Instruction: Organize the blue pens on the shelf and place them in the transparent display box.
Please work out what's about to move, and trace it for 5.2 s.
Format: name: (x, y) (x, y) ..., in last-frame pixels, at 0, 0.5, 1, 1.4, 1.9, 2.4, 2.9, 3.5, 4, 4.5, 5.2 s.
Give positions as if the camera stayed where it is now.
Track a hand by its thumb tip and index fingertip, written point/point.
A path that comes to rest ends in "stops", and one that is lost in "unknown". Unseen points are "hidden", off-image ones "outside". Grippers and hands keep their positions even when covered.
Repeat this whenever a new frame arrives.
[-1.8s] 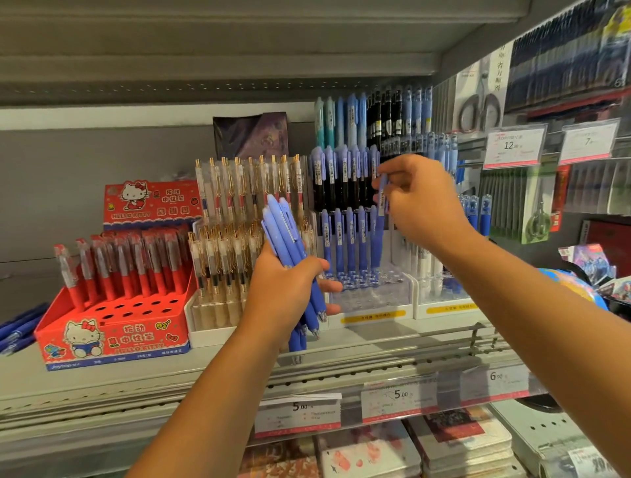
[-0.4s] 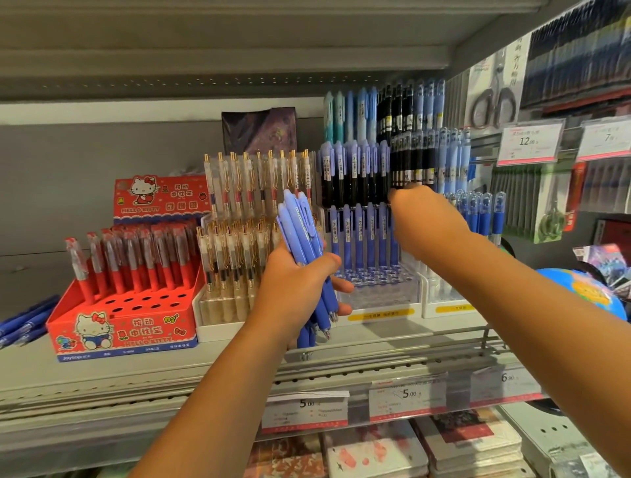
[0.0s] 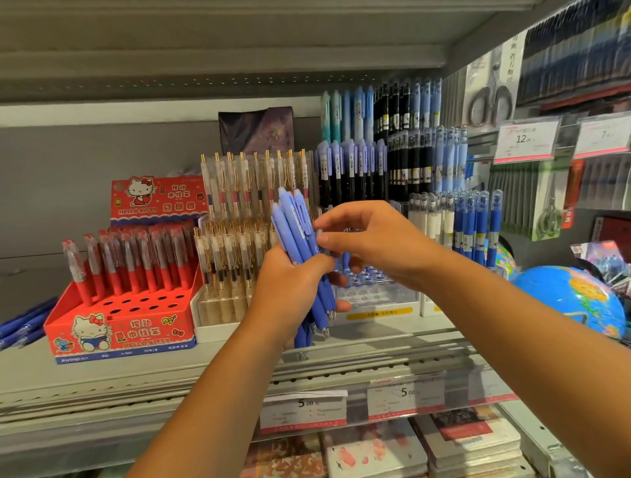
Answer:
first bunch of blue pens: (306, 261) (288, 258) (291, 257) (299, 258) (302, 259) (294, 260) stops
blue pen: (314, 246) (338, 239) (350, 225) (334, 241) stops
blue pen: hidden hidden hidden hidden (318, 235) (342, 231) (365, 221) (347, 238) stops
blue pen: hidden hidden hidden hidden hidden hidden (313, 241) (313, 244) (318, 241) (332, 249) (367, 209)
left hand: (331, 256)/(330, 237) (311, 247)/(306, 256) (315, 239)/(309, 234) (322, 237)/(316, 229) (335, 242)/(323, 229) (316, 236)/(323, 253) (318, 237)/(322, 242) (318, 236)/(318, 231) (320, 237)/(318, 231) (316, 236)/(313, 234) (304, 230)/(318, 243)
right hand: (318, 238)/(314, 233) (357, 199)/(349, 188) (367, 182)/(356, 171) (340, 214)/(330, 202) (320, 199)/(319, 200) (346, 196)/(341, 186) (379, 193)/(374, 173) (352, 222)/(346, 204) (335, 196)/(337, 198) (336, 215)/(336, 206) (388, 173)/(386, 154)

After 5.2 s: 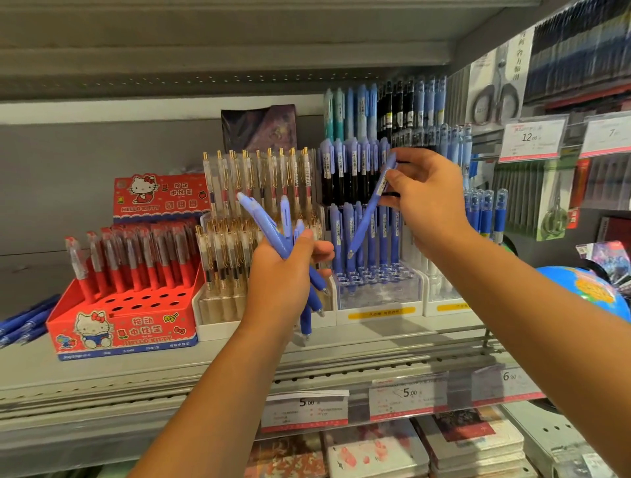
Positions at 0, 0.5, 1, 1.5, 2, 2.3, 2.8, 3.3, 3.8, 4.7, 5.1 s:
blue pen: (371, 207) (364, 236) stops
blue pen: hidden hidden (305, 233) (311, 239) (348, 243) (384, 216) (382, 222) (376, 237) (383, 241) stops
blue pen: hidden hidden hidden hidden hidden hidden hidden (314, 244) (318, 248) (391, 217) (386, 237)
left hand: (306, 229)/(321, 241) (316, 227)/(325, 229) (318, 226)/(325, 221) (324, 231)/(321, 226) (311, 232)/(314, 228) (312, 233)/(314, 229) (316, 236)/(320, 232) (323, 240)/(327, 243) (324, 240)/(333, 243) (328, 235)/(320, 239) (317, 228)/(321, 244)
right hand: (392, 172)/(389, 153) (368, 211)/(360, 196) (368, 205)/(364, 188) (320, 227)/(314, 224) (362, 194)/(354, 192) (395, 163)/(391, 154) (381, 176)/(379, 168) (365, 201)/(374, 206) (332, 208)/(326, 204) (397, 178)/(400, 161) (383, 210)/(383, 190)

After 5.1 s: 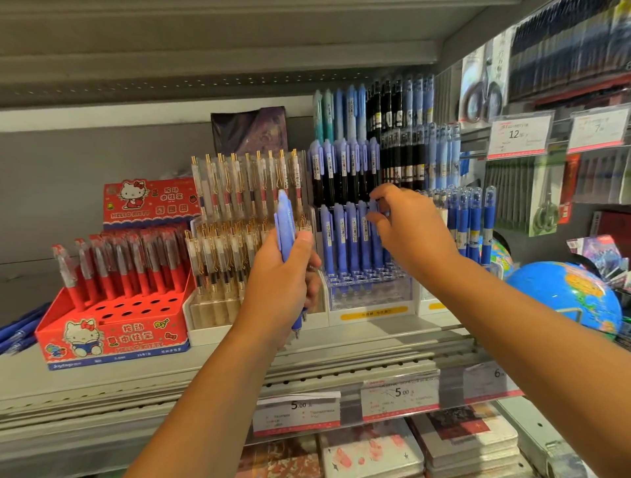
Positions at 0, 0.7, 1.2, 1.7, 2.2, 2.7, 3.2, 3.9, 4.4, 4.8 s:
first bunch of blue pens: (291, 258) (303, 265) hidden hidden hidden hidden hidden hidden hidden hidden
blue pen: hidden hidden (335, 256) (391, 212) (389, 231) (388, 234) hidden hidden hidden hidden
blue pen: hidden hidden (317, 274) (322, 268) (327, 273) (327, 273) (326, 269) (337, 227) (328, 243) (328, 248)
left hand: (306, 230)/(310, 246) (322, 251)/(322, 252) (332, 251)/(345, 249) (331, 251)/(332, 224) (331, 253)/(329, 231) (331, 255)/(327, 226) (320, 250)/(323, 230) (311, 278)/(298, 210) (309, 277)/(298, 210) (285, 261)/(276, 204)
right hand: (373, 210)/(373, 190) (371, 211)/(370, 195) (344, 230)/(347, 214) (399, 184)/(405, 164) (394, 213)/(395, 201) (398, 217)/(401, 203) (319, 230)/(325, 215) (340, 187)/(343, 177) (323, 221)/(331, 212) (318, 222)/(319, 200)

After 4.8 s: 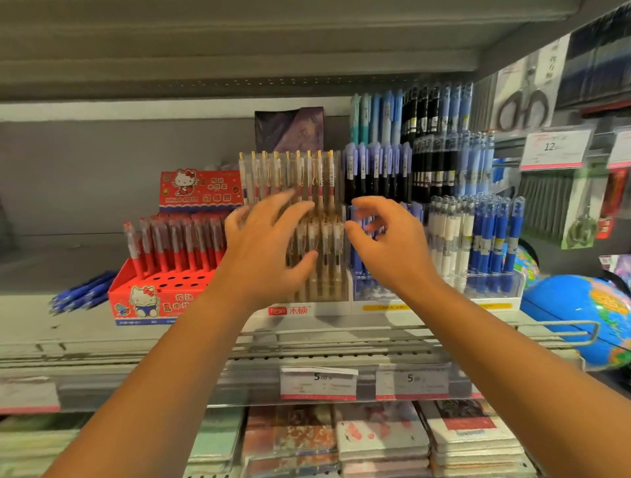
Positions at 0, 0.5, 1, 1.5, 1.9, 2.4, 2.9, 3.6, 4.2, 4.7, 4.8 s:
second bunch of blue pens: (84, 293) (84, 293) (84, 293) (87, 294) (74, 293) (73, 295) (51, 276) (99, 218) (312, 231) (333, 215) (335, 229)
blue pen: hidden hidden hidden hidden (133, 299) (132, 289) (87, 244) (238, 239) (388, 240) (378, 215) (377, 218)
left hand: (316, 253)/(312, 201) (102, 294)/(102, 280) (21, 285)/(11, 293) (99, 277)/(66, 297) (96, 290)/(63, 300) (83, 296)/(65, 299) (51, 281)/(55, 279) (119, 258)/(87, 255) (341, 223)/(342, 214) (357, 205)/(350, 199) (359, 215)/(353, 207)
right hand: (348, 219)/(351, 200) (158, 281)/(158, 269) (58, 271)/(66, 265) (119, 279)/(127, 282) (117, 288)/(132, 288) (121, 275)/(123, 274) (71, 235)/(66, 234) (222, 204)/(220, 195) (385, 215)/(384, 204) (378, 199)/(385, 169) (376, 203)/(383, 173)

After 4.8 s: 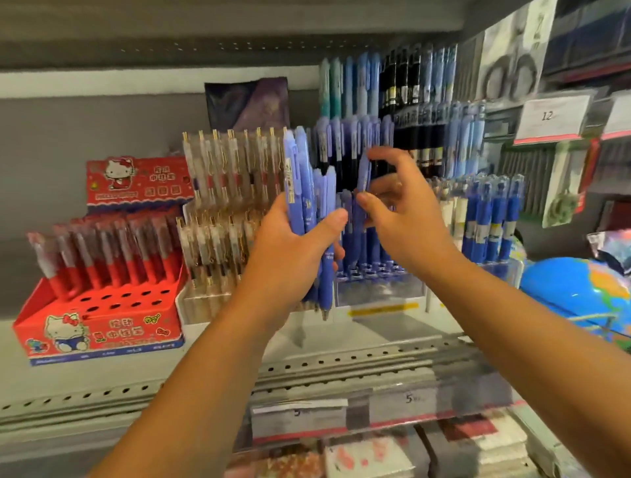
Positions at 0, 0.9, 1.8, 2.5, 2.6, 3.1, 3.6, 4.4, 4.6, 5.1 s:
second bunch of blue pens: (311, 225) (326, 253) (311, 253) (320, 259) (321, 258) (322, 256) (311, 250) (310, 250) (313, 248) (324, 250)
blue pen: (360, 207) hidden (347, 236) stops
blue pen: hidden (343, 268) (381, 209) (355, 234) stops
blue pen: hidden hidden hidden hidden hidden (343, 272) (384, 223) (380, 235) stops
left hand: (340, 206)/(332, 197) (356, 237)/(345, 210) (331, 235)/(324, 220) (345, 245)/(332, 216) (346, 247)/(331, 217) (349, 245)/(347, 222) (330, 238)/(329, 232) (326, 232)/(320, 216) (328, 233)/(321, 220) (345, 237)/(336, 204)
right hand: (359, 190)/(365, 152) (332, 221)/(339, 215) (389, 167)/(379, 146) (370, 205)/(369, 189) (370, 207)/(368, 191) (338, 232)/(333, 227) (389, 179)/(390, 159) (381, 208)/(381, 192) (381, 207)/(384, 190) (334, 228)/(340, 225)

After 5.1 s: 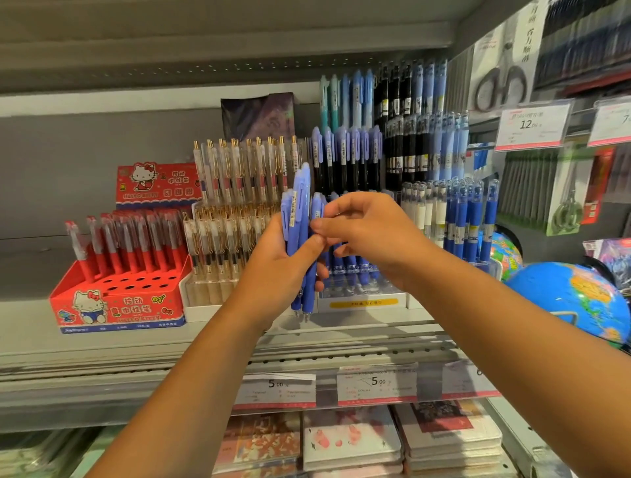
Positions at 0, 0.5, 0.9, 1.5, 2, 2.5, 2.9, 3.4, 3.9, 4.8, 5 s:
second bunch of blue pens: (303, 241) (295, 242) (299, 243) (300, 244) (301, 242) (296, 244) (299, 245) (302, 245) (293, 242) (286, 239) (289, 237)
blue pen: (314, 251) (362, 213) (376, 216) (375, 230) (376, 233) (377, 236) (377, 236) (377, 236) hidden hidden hidden
blue pen: hidden hidden hidden (314, 252) (331, 249) (391, 210) (390, 224) (390, 255) hidden hidden hidden
left hand: (321, 231)/(316, 203) (311, 230)/(317, 227) (313, 232)/(321, 223) (316, 235)/(321, 220) (316, 237)/(328, 226) (310, 233)/(321, 224) (315, 236)/(321, 219) (318, 236)/(327, 226) (311, 231)/(324, 224) (296, 218)/(305, 222) (298, 217)/(310, 214)
right hand: (311, 223)/(319, 221) (373, 180)/(377, 160) (377, 187)/(381, 168) (379, 202)/(384, 188) (337, 208)/(338, 201) (395, 162)/(396, 148) (394, 189)/(391, 178) (369, 183)/(368, 182) (332, 195)/(339, 183) (326, 220)/(332, 209) (326, 219)/(329, 207)

